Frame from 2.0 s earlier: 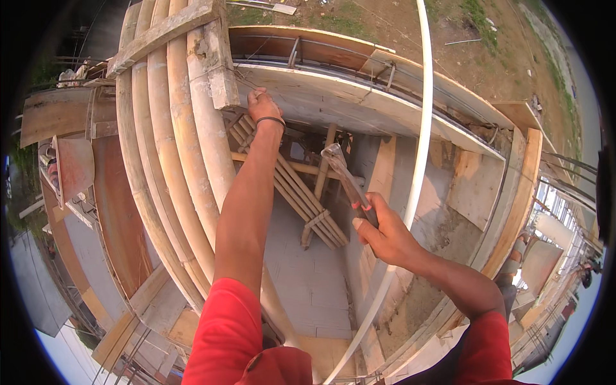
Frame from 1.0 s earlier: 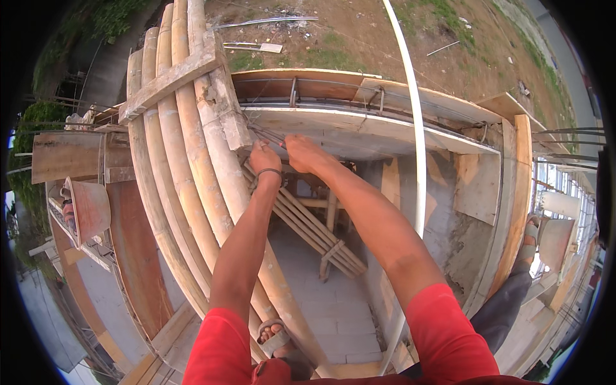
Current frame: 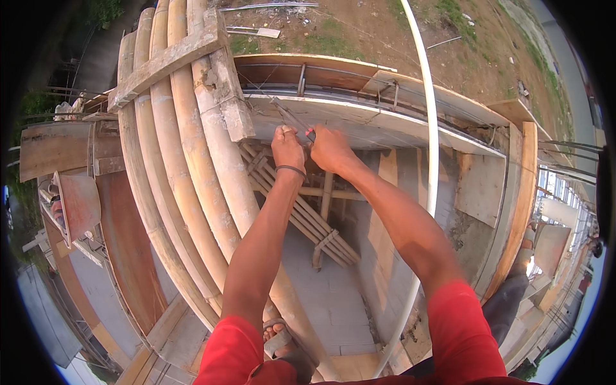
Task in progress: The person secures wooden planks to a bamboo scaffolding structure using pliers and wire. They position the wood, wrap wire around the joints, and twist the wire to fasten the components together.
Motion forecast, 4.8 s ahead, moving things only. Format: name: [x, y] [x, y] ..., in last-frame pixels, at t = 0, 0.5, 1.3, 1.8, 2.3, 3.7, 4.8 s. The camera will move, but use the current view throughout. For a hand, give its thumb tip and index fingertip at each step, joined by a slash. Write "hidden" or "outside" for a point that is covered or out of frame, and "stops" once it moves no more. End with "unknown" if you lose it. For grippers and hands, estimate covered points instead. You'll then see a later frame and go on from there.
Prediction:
metal pincer pliers: [296, 124] [297, 118] [325, 97] [312, 122] [306, 160] [195, 130] [213, 149]
thin tie wire: [276, 114] [269, 93] hidden hidden hidden hidden hidden
left hand: [284, 125]/[293, 130] [280, 139]/[276, 135] [274, 200]/[266, 184] [272, 197]/[267, 192] [265, 200]/[260, 192] [114, 204]/[100, 195] unknown
right hand: [310, 143]/[314, 136] [305, 142]/[313, 137] [329, 123]/[340, 120] [316, 145]/[329, 137] [308, 175]/[313, 170] [211, 142]/[214, 119] [219, 159]/[222, 141]

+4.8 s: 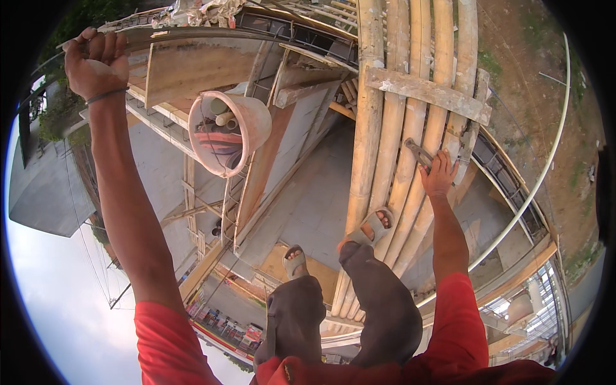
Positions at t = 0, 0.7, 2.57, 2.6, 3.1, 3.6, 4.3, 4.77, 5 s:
metal pincer pliers: [422, 156] [415, 154] [384, 176] [384, 176] [384, 176] [384, 176] [384, 176] [384, 176] [386, 170]
left hand: [75, 43]/[97, 29] [76, 21]/[93, 20] unknown
right hand: [422, 166]/[434, 161] [417, 168]/[431, 158] [370, 137]/[385, 134] [370, 137]/[385, 134] [372, 133]/[385, 131] [378, 136]/[388, 133] [353, 137]/[363, 135] [341, 138]/[362, 142] [366, 156]/[381, 173]

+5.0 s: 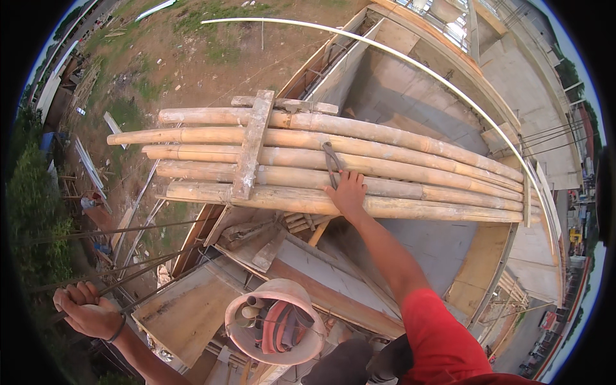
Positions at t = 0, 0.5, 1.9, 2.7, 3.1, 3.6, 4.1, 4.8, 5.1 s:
metal pincer pliers: [333, 166] [333, 167] [403, 139] [423, 178] [418, 147] [418, 147] [418, 147] [418, 147] hidden
left hand: [59, 286]/[68, 294] [62, 281]/[72, 292] [107, 315]/[109, 321] [232, 139]/[232, 148] [293, 113]/[296, 113] [286, 120]/[291, 121] [265, 76]/[267, 78] [310, 102]/[310, 100] [311, 101]/[310, 101]
right hand: [326, 189]/[342, 173] [329, 192]/[345, 182] [408, 164]/[416, 159] [426, 201]/[433, 194] [330, 92]/[326, 93] [311, 96]/[315, 97] [350, 110]/[353, 113] [311, 84]/[313, 84] [317, 81]/[316, 75]

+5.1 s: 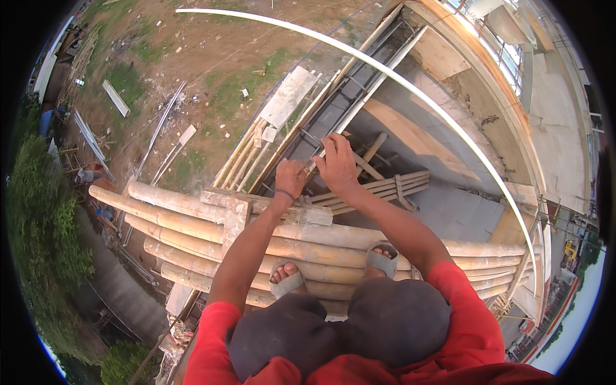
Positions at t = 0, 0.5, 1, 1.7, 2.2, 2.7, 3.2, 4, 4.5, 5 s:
metal pincer pliers: hidden hidden hidden [415, 279] [381, 213] [339, 194] [340, 193] [341, 196] [350, 177] [344, 192]
thin tie wire: [310, 167] [306, 182] [317, 183] [317, 198] [324, 196] [309, 176] [309, 176] hidden hidden hidden
left hand: [306, 171]/[305, 169] [301, 168]/[304, 168] [316, 177]/[315, 178] [313, 209]/[318, 199] [321, 202]/[324, 197] [317, 211]/[323, 203] [314, 219]/[317, 212] [342, 198]/[347, 186] [347, 204]/[351, 172] [349, 200]/[352, 189]
right hand: [314, 160]/[314, 149] [320, 191]/[316, 186] [313, 199]/[312, 192] [412, 301]/[424, 291] [399, 238]/[404, 230] [361, 218]/[350, 212] [360, 216]/[348, 209] [356, 216]/[360, 199] [372, 176]/[368, 168] [359, 214]/[369, 205]

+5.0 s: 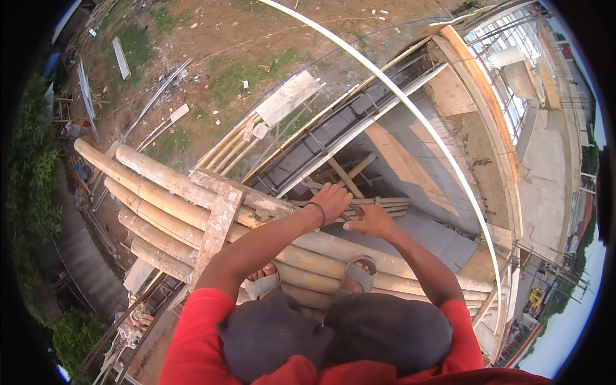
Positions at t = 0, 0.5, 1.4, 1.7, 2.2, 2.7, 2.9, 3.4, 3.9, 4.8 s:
metal pincer pliers: [337, 202] [332, 202] [336, 204] [343, 200] [351, 204] [350, 205] [346, 204] [340, 198] [339, 201] [370, 146]
left hand: [337, 211]/[342, 201] [338, 215]/[355, 200] [338, 216]/[344, 205] [338, 214]/[347, 201] [334, 209]/[343, 196] [330, 204]/[337, 194] [330, 206]/[338, 195] [323, 200]/[330, 188] [323, 202]/[326, 192] [354, 129]/[357, 139]
right hand: [346, 225]/[357, 219] [348, 230]/[354, 225] [348, 231]/[356, 230] [349, 224]/[357, 218] [360, 216]/[368, 209] [350, 220]/[364, 204] [350, 218]/[359, 207] [345, 214]/[352, 202] [342, 216]/[349, 208] [358, 188]/[362, 185]

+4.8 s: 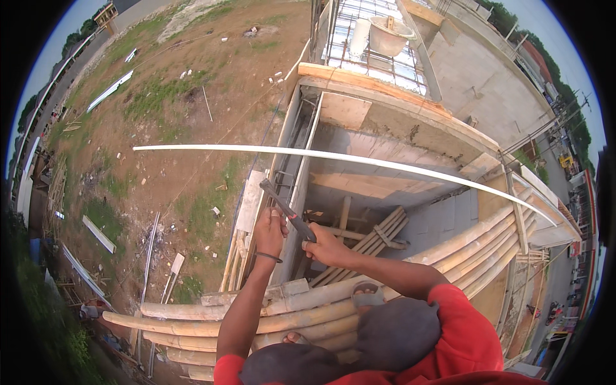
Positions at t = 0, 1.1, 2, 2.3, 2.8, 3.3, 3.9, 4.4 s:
metal pincer pliers: [290, 213] [449, 272] [441, 277] [442, 281] [460, 265] [382, 81] [375, 71] [375, 71]
thin tie wire: [269, 197] [242, 181] [300, 70] [303, 77] [278, 97] [315, 93] [319, 100] [322, 98]
left hand: [272, 210]/[280, 214] [238, 184]/[241, 186] [298, 66]/[301, 71] [301, 73]/[302, 77] [276, 94]/[277, 97] [314, 90]/[316, 91] [310, 83]/[312, 85] [311, 85]/[315, 87]
right hand: [305, 244]/[308, 240] [442, 282]/[448, 289] [430, 288]/[443, 291] [432, 291]/[445, 294] [449, 274]/[457, 273] [386, 85]/[392, 86] [327, 108]/[325, 114] [329, 103]/[326, 109]

